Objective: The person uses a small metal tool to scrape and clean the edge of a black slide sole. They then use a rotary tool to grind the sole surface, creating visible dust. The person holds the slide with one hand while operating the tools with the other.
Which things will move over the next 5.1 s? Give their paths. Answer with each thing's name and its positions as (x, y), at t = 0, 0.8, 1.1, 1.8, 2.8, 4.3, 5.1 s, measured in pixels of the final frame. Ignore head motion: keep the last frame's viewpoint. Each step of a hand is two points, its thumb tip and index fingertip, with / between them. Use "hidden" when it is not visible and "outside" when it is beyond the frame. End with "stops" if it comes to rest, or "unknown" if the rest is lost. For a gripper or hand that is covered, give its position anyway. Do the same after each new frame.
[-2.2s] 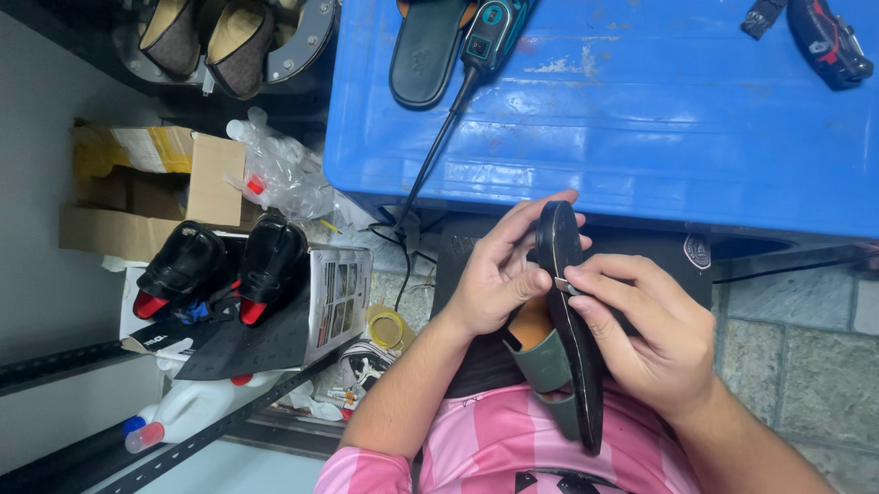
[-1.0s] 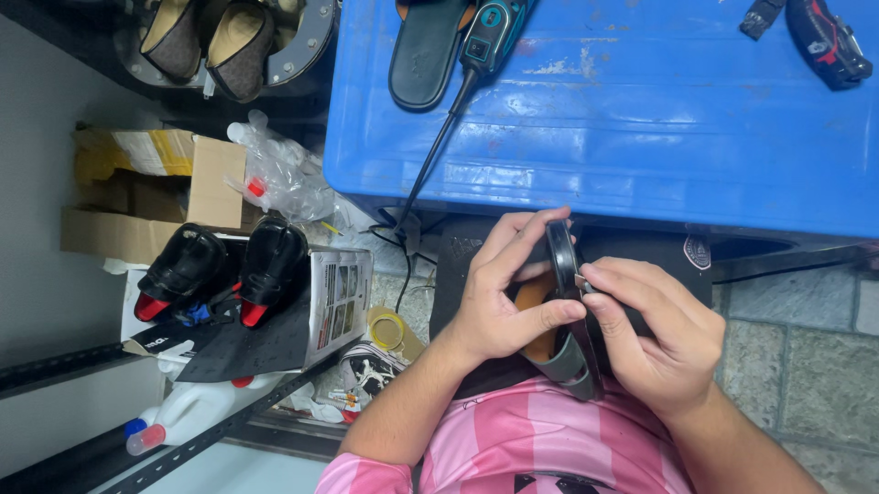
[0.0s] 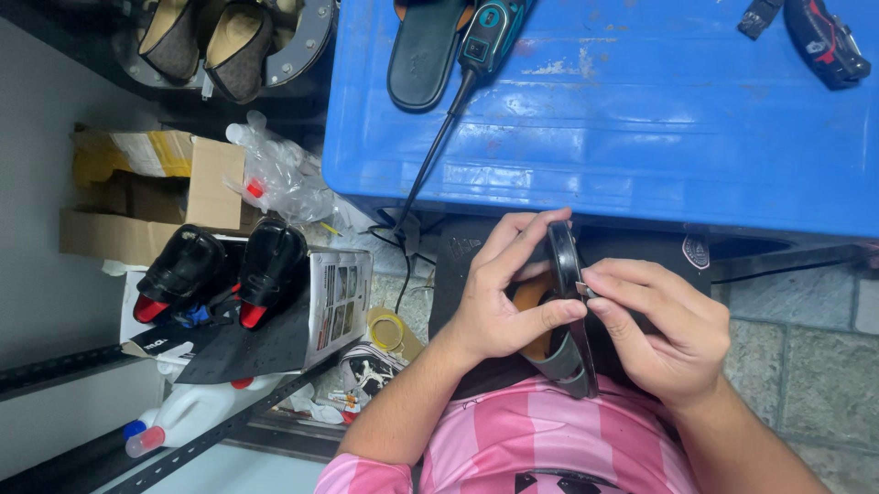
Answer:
green slide sandal with black sole: (563, 310) (570, 311) (570, 309) (573, 310) (574, 314) (544, 294) (553, 296)
small metal scraper blade: (589, 291) (597, 288) (595, 288) (600, 287) (599, 291) (573, 308) (585, 310)
left hand: (584, 311)/(564, 210) (593, 318)/(571, 218) (591, 311)/(567, 215) (596, 315)/(571, 216) (597, 319)/(566, 221) (568, 324)/(539, 229) (577, 332)/(555, 237)
right hand: (593, 292)/(598, 272) (605, 289)/(608, 269) (603, 289)/(606, 269) (607, 290)/(610, 270) (607, 290)/(610, 273) (578, 302)/(580, 285) (590, 308)/(593, 289)

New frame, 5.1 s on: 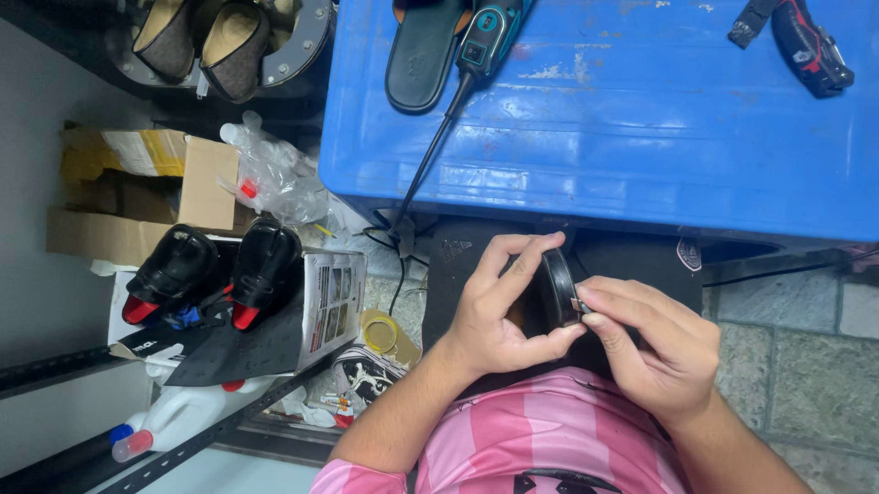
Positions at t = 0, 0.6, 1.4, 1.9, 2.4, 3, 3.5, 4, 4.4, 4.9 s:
green slide sandal with black sole: (552, 295) (553, 282) (564, 293) (563, 292) (563, 293) (569, 296) (571, 296) (575, 296) (574, 288) (577, 289)
small metal scraper blade: (584, 309) (603, 306) (600, 311) (597, 309) (597, 308) (604, 310) stops
left hand: (575, 331)/(555, 237) (577, 312)/(552, 218) (587, 325)/(563, 231) (587, 324)/(560, 228) (588, 326)/(563, 230) (594, 330)/(568, 234) (596, 330)/(571, 236) (599, 329)/(576, 239) (592, 321)/(587, 233) (596, 321)/(589, 237)
right hand: (589, 307)/(591, 288) (608, 308)/(610, 285) (604, 312)/(607, 293) (601, 308)/(603, 289) (602, 307)/(602, 288) (610, 311)/(612, 289) stops

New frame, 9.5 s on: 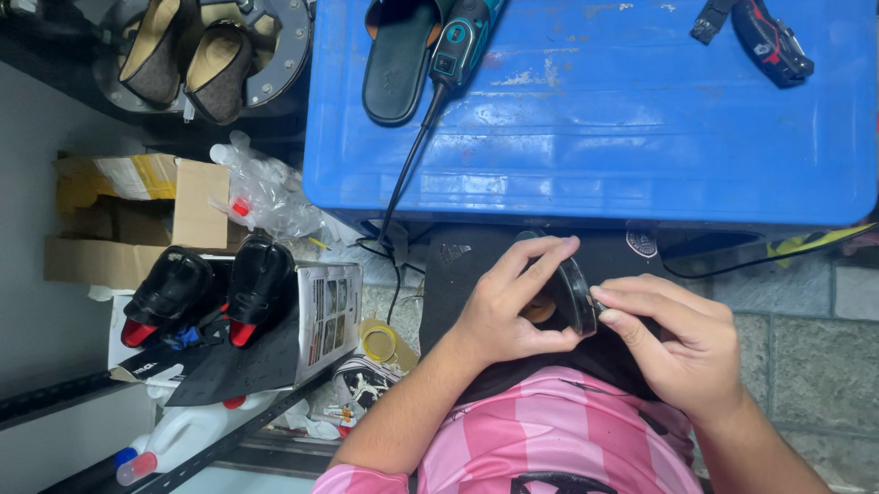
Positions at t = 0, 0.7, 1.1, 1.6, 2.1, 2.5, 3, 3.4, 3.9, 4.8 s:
green slide sandal with black sole: (566, 295) (568, 300) (574, 307) (503, 285) (557, 107) (557, 99) (556, 80) stops
small metal scraper blade: (600, 306) (597, 307) (599, 296) (683, 255) (628, 213) (604, 183) (645, 156) (613, 161) (581, 147) (581, 151)
left hand: (582, 324)/(572, 243) (582, 328)/(575, 252) (583, 342)/(590, 272) (529, 343)/(495, 231) (561, 218)/(586, 166) (545, 120)/(542, 96) (512, 23)/(536, 14) (507, 18)/(532, 8) (512, 17)/(539, 7) (519, 17)/(541, 6)
right hand: (607, 312)/(604, 291) (609, 313)/(601, 293) (614, 305)/(605, 287) (686, 232)/(674, 214) (612, 175)/(595, 158) (584, 165)/(583, 144) (630, 155)/(643, 133) (594, 173)/(614, 140) (581, 153)/(592, 125) (581, 153)/(590, 129)

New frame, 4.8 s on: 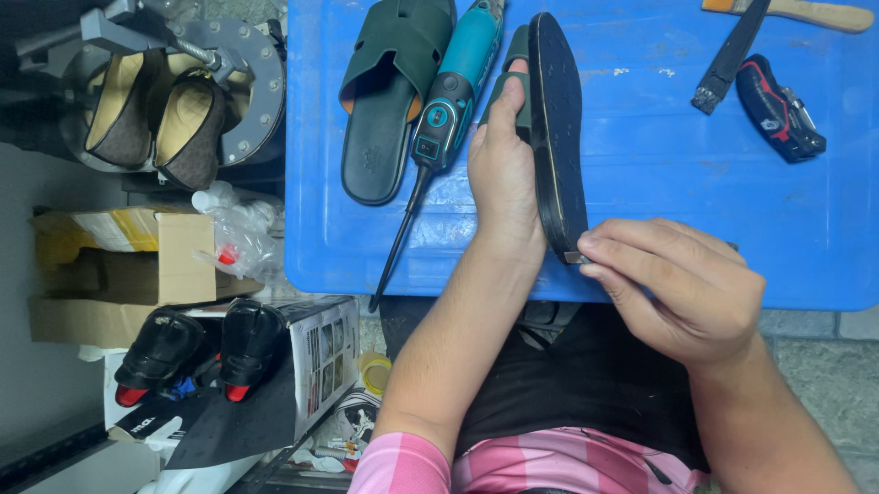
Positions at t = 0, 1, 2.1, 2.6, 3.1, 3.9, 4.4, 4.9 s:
green slide sandal with black sole: (554, 137) (563, 141) (564, 132) (572, 130) stops
small metal scraper blade: (584, 258) (597, 248) (651, 275) (619, 260) (610, 251) stops
left hand: (510, 81)/(534, 60) (527, 89)/(546, 65) (547, 174)/(567, 151) (556, 160)/(585, 123) (552, 164)/(582, 121) (559, 169)/(586, 118) (563, 175)/(585, 122) (567, 180)/(581, 133)
right hand: (583, 256)/(593, 238) (595, 248)/(608, 231) (613, 278)/(639, 237) (608, 258)/(632, 238) (609, 249)/(626, 229) (608, 245)/(625, 224) (613, 247)/(628, 227) (615, 248)/(633, 231)

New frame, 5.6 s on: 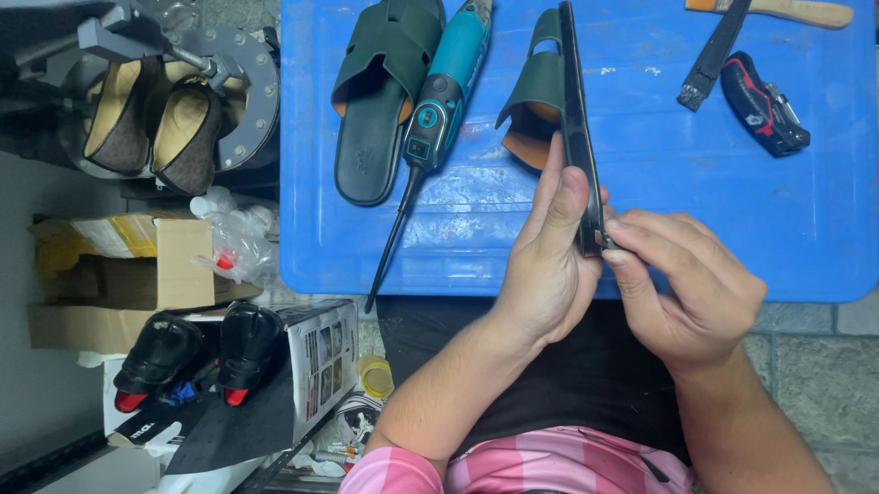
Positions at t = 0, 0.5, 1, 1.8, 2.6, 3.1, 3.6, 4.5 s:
green slide sandal with black sole: (569, 128) (571, 129) (574, 129) (576, 129) (579, 131) (581, 134) stops
small metal scraper blade: (608, 242) (612, 241) (616, 243) (620, 244) (622, 246) (624, 250) stops
left hand: (559, 183)/(568, 136) (564, 189)/(567, 140) (571, 189)/(569, 140) (577, 193)/(571, 144) (579, 196)/(571, 149) (580, 203)/(571, 152) (585, 206)/(575, 154) (591, 209)/(575, 154)
right hand: (609, 238)/(625, 220) (614, 237)/(627, 220) (614, 239)/(631, 221) (620, 239)/(636, 226) (624, 242)/(635, 226) (625, 246)/(635, 230) stops

